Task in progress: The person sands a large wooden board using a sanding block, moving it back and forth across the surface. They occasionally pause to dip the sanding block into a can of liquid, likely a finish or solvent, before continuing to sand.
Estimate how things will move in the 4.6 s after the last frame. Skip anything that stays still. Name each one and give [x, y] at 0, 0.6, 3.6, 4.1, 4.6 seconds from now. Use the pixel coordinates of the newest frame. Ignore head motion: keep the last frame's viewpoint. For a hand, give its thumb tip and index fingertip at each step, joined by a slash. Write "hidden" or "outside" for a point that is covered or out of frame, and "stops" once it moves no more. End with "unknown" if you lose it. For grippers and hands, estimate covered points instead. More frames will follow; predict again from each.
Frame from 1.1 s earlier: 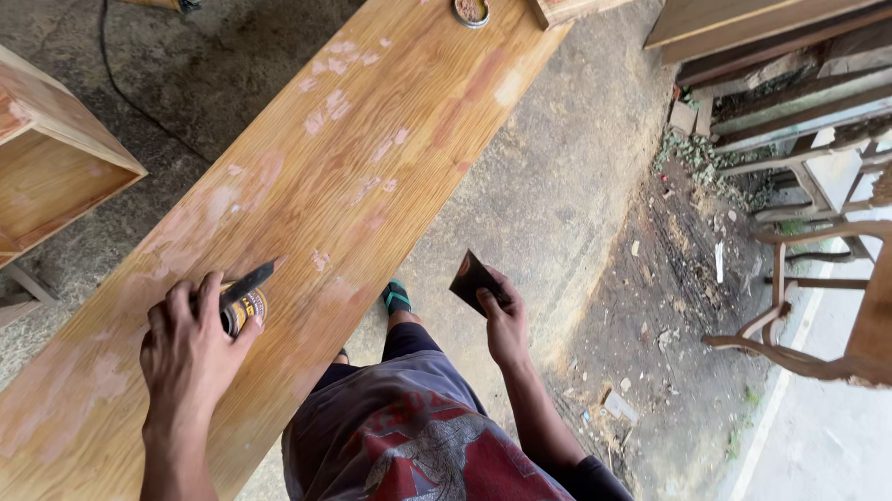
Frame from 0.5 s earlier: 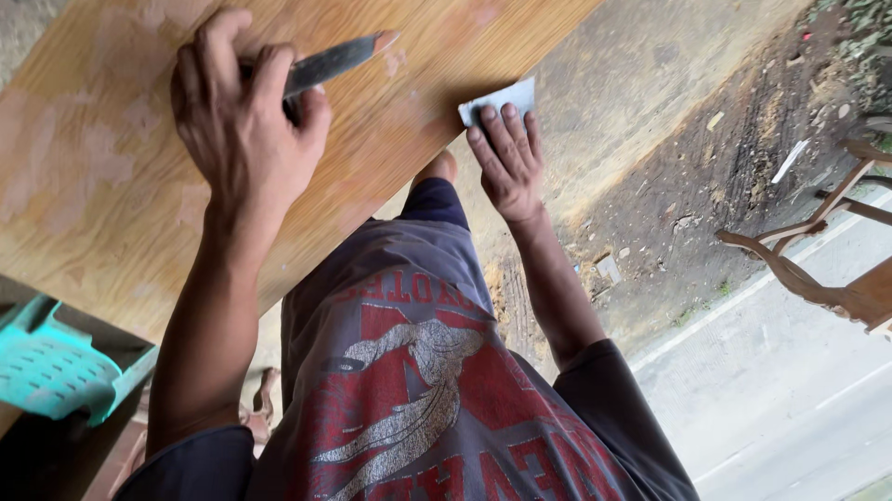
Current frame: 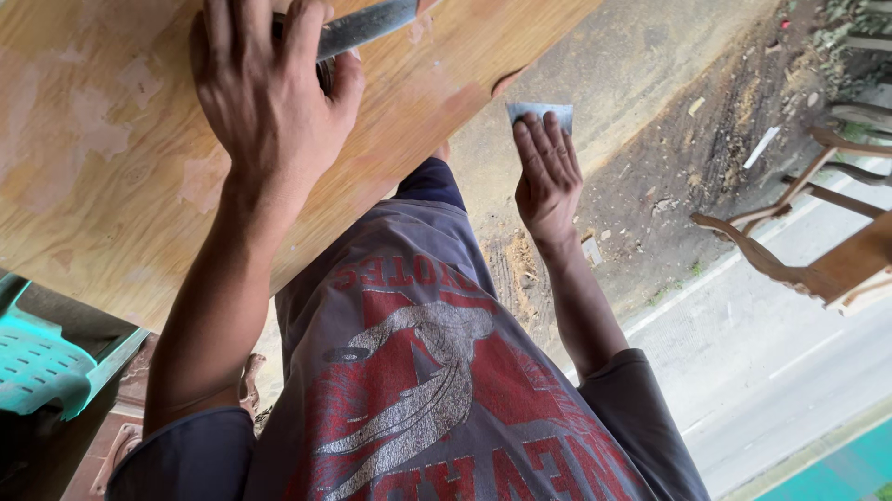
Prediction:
flat metal putty scraper: [539, 120] [533, 84] [474, 58] [472, 50] [523, 54]
dark knife with putty on its tip: [355, 28] [352, 15] [340, 27] [337, 15] [338, 23]
left hand: [332, 62]/[311, 17] [330, 40]/[305, 7] [334, 27]/[309, 10] [337, 27]/outside [328, 27]/outside
right hand: [532, 145]/[515, 121] [533, 111]/[505, 77] [498, 60]/[472, 46] [463, 71]/[437, 48] [507, 67]/[488, 59]

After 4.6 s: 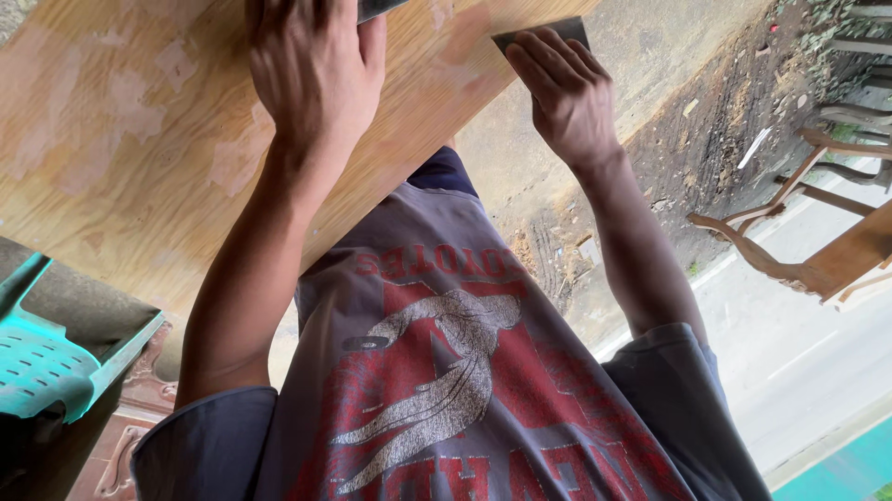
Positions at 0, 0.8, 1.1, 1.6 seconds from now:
flat metal putty scraper: [544, 40] [500, 164] [588, 171] [652, 178]
dark knife with putty on its tip: [375, 7] outside outside hidden
left hand: [365, 11]/outside [363, 17]/outside [333, 16]/outside unknown
right hand: [528, 53]/[510, 46] [517, 188]/[498, 159] [594, 189]/[600, 161] [659, 190]/[661, 168]

